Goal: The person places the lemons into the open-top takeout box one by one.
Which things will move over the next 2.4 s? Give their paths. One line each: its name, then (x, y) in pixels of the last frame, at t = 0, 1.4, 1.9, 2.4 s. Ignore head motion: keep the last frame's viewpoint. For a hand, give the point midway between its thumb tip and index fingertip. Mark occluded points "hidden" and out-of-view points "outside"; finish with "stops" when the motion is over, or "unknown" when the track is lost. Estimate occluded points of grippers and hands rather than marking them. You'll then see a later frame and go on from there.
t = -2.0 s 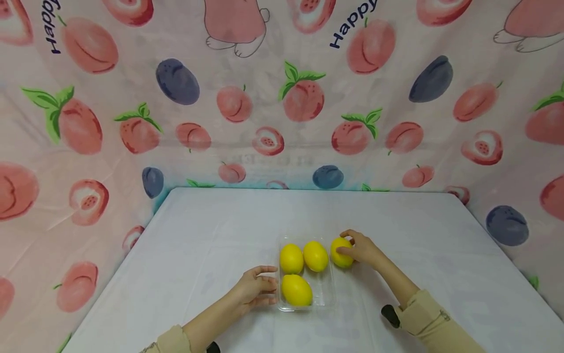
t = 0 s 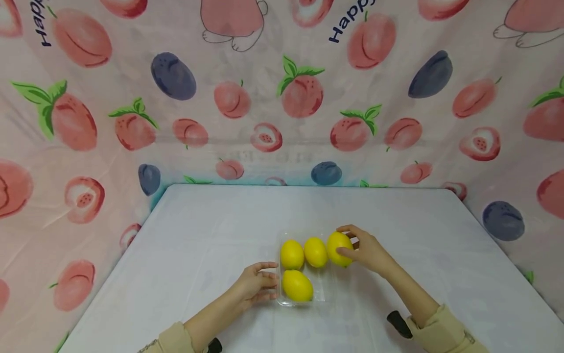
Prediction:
yellow lemon: (340, 249) (321, 277) stops
right hand: (337, 242) (316, 269) (316, 275) (315, 276)

